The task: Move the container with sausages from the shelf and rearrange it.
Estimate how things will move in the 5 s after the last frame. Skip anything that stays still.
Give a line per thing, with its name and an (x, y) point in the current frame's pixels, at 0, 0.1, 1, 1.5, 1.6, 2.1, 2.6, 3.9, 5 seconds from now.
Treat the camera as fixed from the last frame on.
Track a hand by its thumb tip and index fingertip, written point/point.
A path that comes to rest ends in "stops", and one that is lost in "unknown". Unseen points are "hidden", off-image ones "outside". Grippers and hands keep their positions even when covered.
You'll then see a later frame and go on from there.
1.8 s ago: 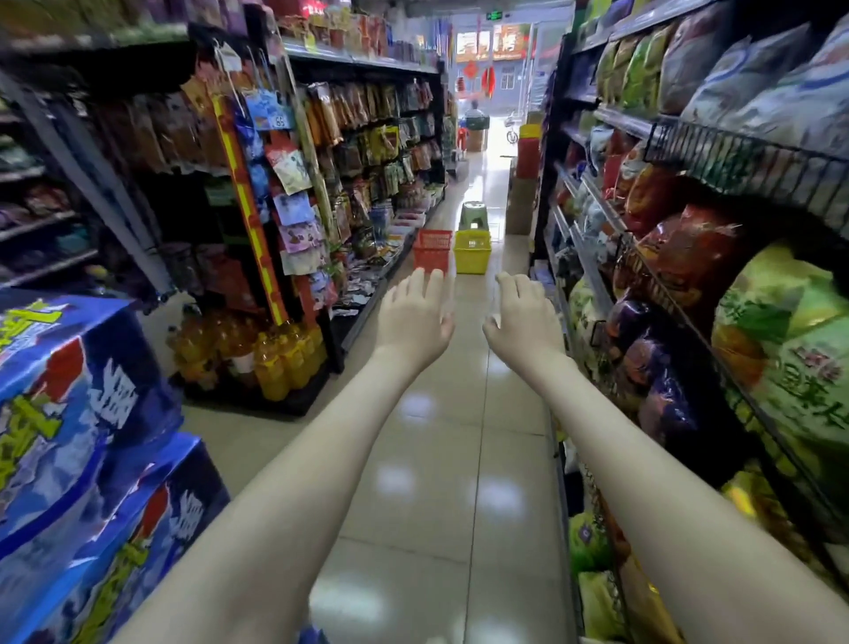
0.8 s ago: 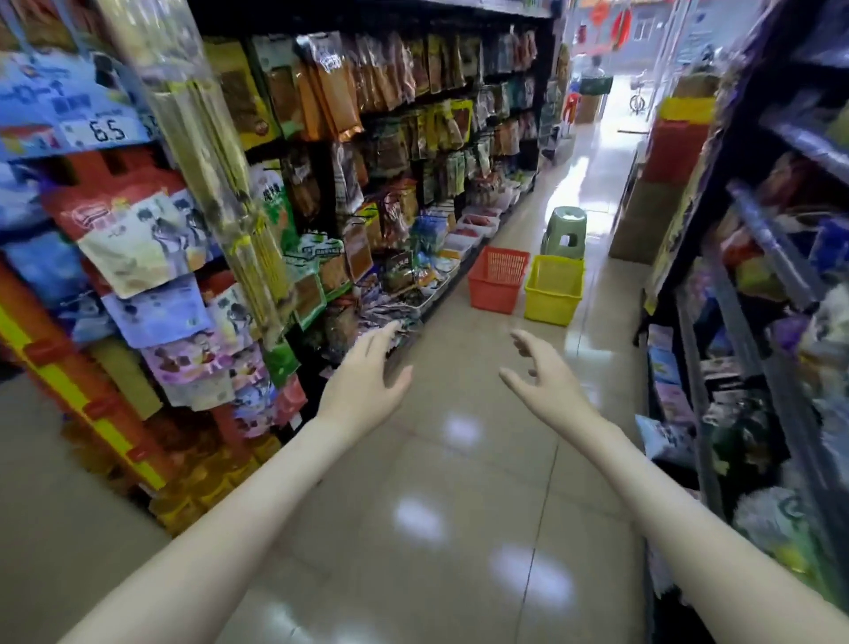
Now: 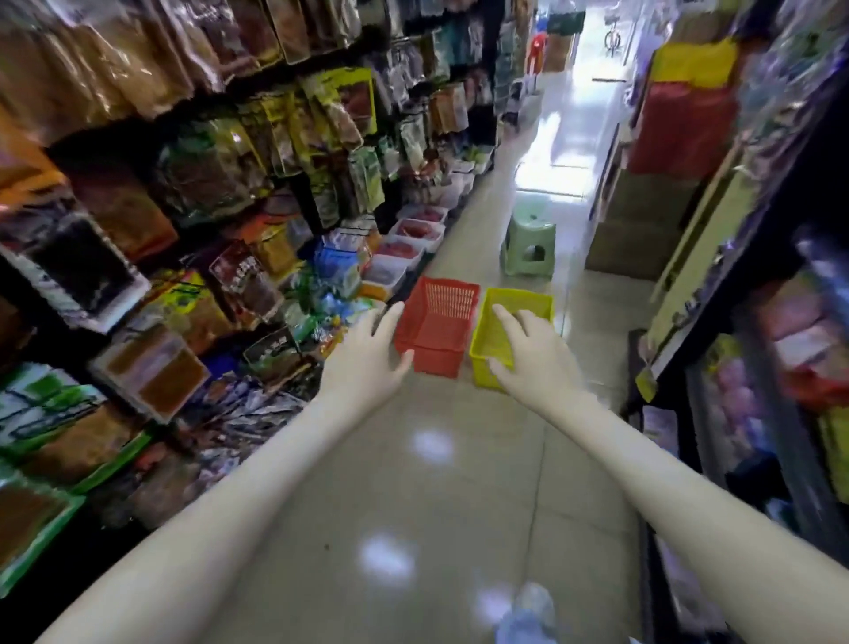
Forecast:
left hand: (410, 348)/(397, 300) (431, 298)/(417, 257) (477, 152)/(462, 135) (487, 150)/(467, 139) (487, 148)/(467, 138) (500, 124)/(483, 116) (496, 116)/(480, 111) (443, 151)/(428, 152) (453, 229)/(439, 225)
right hand: (489, 366)/(499, 312) (499, 307)/(506, 259) (509, 158)/(506, 136) (493, 146)/(483, 134) (495, 145)/(485, 133) (512, 130)/(501, 118) (502, 118)/(492, 108) (444, 149)/(430, 148) (450, 226)/(438, 220)

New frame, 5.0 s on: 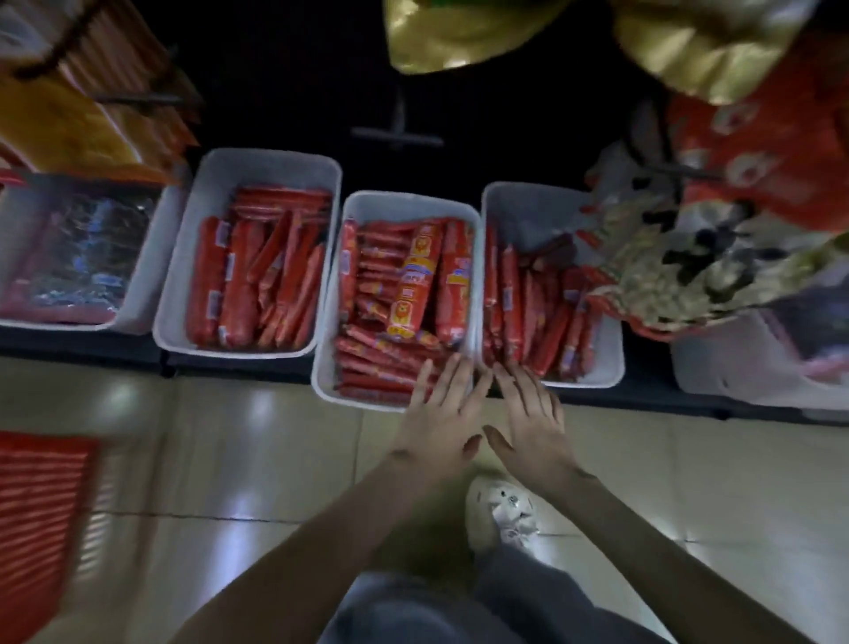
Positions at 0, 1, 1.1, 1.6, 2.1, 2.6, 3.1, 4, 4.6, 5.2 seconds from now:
white tub of thin red sausages: (550, 287) (563, 321) (561, 319) (582, 342) (574, 350) (577, 354) (576, 366) (613, 458) (729, 513) (702, 523)
left hand: (469, 453)/(474, 377) (531, 449)/(563, 387) (532, 443)/(573, 380) (580, 411)/(576, 330) (593, 429)/(559, 345) (578, 375)/(529, 305) (580, 374)/(514, 308) (536, 447)/(522, 417) (677, 500)/(700, 492) (685, 499)/(699, 491)
right hand: (484, 431)/(497, 368) (554, 417)/(618, 383) (555, 417)/(608, 382) (619, 420)/(688, 377) (607, 453)/(648, 395) (639, 395)/(706, 373) (637, 402)/(699, 367) (797, 580)/(781, 541) outside outside

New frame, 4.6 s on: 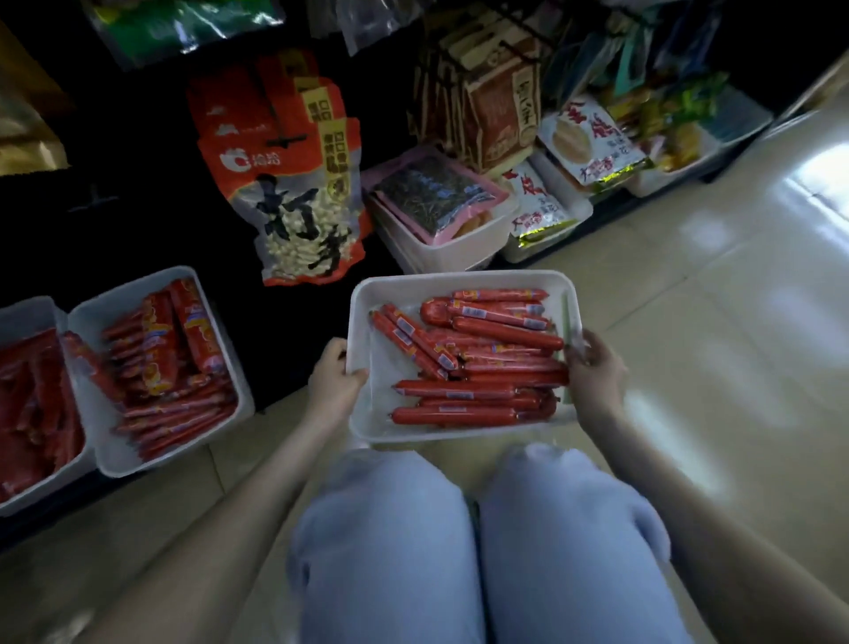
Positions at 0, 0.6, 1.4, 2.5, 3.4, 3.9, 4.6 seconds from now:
white tub of thin red sausages: (464, 356) (521, 373) (530, 356) stops
white tub of sausages with yellow labels: (159, 369) (159, 369) (159, 369) (214, 335) (253, 344) (259, 350) (282, 384)
left hand: (366, 371)/(363, 357) (466, 366)/(468, 354) (336, 378)/(334, 363) (225, 409)/(237, 418) (253, 386)/(242, 398) (211, 391)/(139, 380) (188, 408)/(161, 399)
right hand: (573, 351)/(576, 330) (601, 357)/(602, 350) (414, 345)/(413, 313) (254, 405)/(242, 389) (317, 357)/(315, 356) (298, 349)/(324, 297) (320, 345)/(315, 332)

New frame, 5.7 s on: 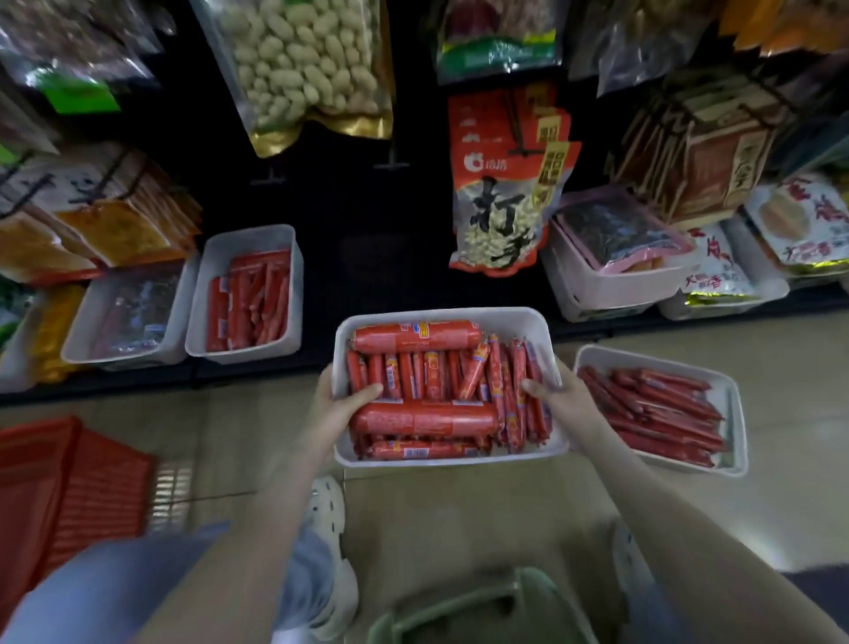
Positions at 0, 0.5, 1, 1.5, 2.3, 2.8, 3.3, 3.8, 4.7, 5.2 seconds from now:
white tub of thin red sausages: (661, 410) (661, 410) (660, 417) (622, 416) (558, 386) stops
white tub of sausages with yellow labels: (450, 386) (458, 432) (455, 414) (455, 411) (435, 403) stops
white tub of thick and thin sausages: (247, 295) (247, 295) (247, 295) (247, 295) (247, 295) (261, 297) (283, 306) (292, 321) (278, 370) (263, 451)
left hand: (386, 388)/(370, 364) (422, 413)/(406, 404) (508, 460)/(500, 397) (515, 447)/(506, 397) (205, 381)/(199, 340) (260, 361)/(271, 357) (284, 351)/(284, 353) (267, 330)/(230, 327) (231, 396)/(192, 375) (212, 473)/(195, 458)
right hand: (517, 383)/(522, 361) (510, 426)/(516, 411) (571, 421)/(585, 396) (529, 423)/(548, 407) (248, 366)/(232, 335) (300, 349)/(284, 347) (288, 337)/(288, 305) (320, 322)/(340, 277) (318, 344)/(320, 299) (310, 430)/(311, 393)

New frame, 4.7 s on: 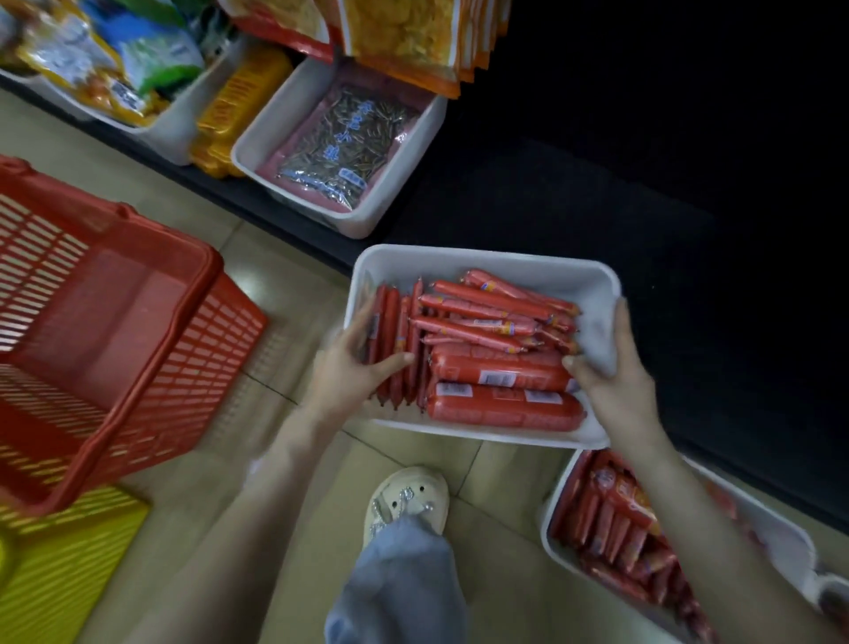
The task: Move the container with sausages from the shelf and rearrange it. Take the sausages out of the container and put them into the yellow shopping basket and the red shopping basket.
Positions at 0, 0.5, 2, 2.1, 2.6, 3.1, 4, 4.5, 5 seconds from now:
white tub of thick and thin sausages: (482, 345) (401, 426) (433, 415) stops
red shopping basket: (106, 332) (106, 332) (106, 332) (106, 332) (106, 332) (106, 332) (61, 354) outside (29, 408)
bunch of three thin red sausages: hidden hidden hidden hidden hidden hidden (344, 382) (30, 418) (95, 402)
left hand: (414, 355)/(378, 289) (335, 422)/(322, 382) unknown
right hand: (567, 353)/(624, 294) (472, 442)/(501, 397) unknown

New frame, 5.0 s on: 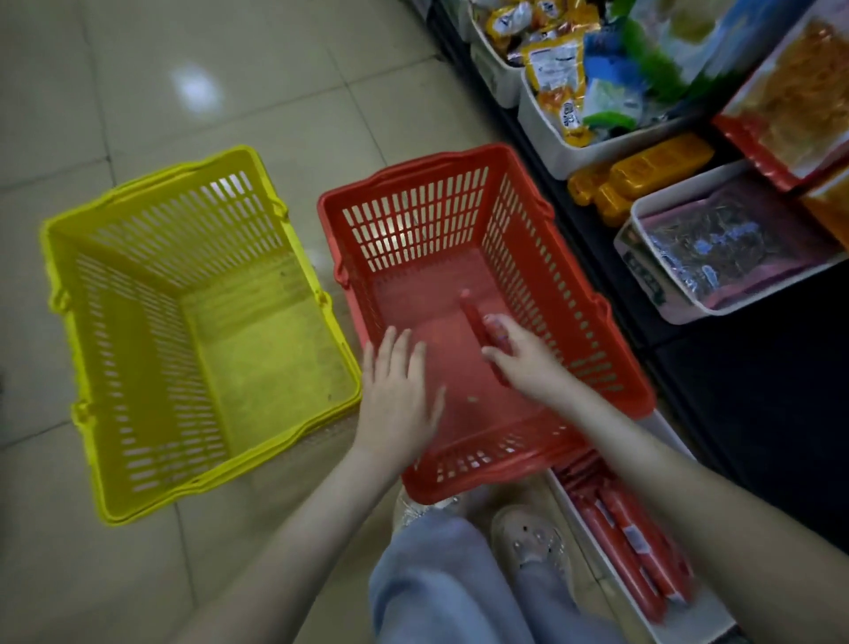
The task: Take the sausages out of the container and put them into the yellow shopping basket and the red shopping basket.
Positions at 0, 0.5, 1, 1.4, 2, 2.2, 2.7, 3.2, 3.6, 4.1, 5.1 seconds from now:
red shopping basket: (478, 319) (471, 313) (471, 313) (471, 313) (471, 313) (471, 313) (471, 313) (466, 319) (465, 318) (453, 313) (453, 313)
bunch of three thin red sausages: (488, 335) (464, 400) (454, 421) (459, 433) (463, 426) (454, 422) (451, 435) (432, 383) (442, 375) stops
left hand: (440, 388)/(415, 353) (416, 393)/(397, 349) (418, 390)/(405, 351) (393, 378)/(375, 352) (390, 377)/(377, 353) (390, 376)/(376, 353) (390, 378)/(376, 355) (391, 376)/(376, 350) (401, 375)/(382, 352) (551, 476)/(528, 430) (543, 470)/(535, 430)
right hand: (485, 346)/(481, 322) (458, 419)/(429, 381) (464, 419)/(423, 399) (471, 425)/(450, 421) (500, 413)/(488, 390) (489, 416)/(465, 387) (461, 428)/(428, 410) (437, 381)/(410, 362) (456, 365)/(434, 329) (649, 512)/(653, 471) (626, 498)/(612, 465)

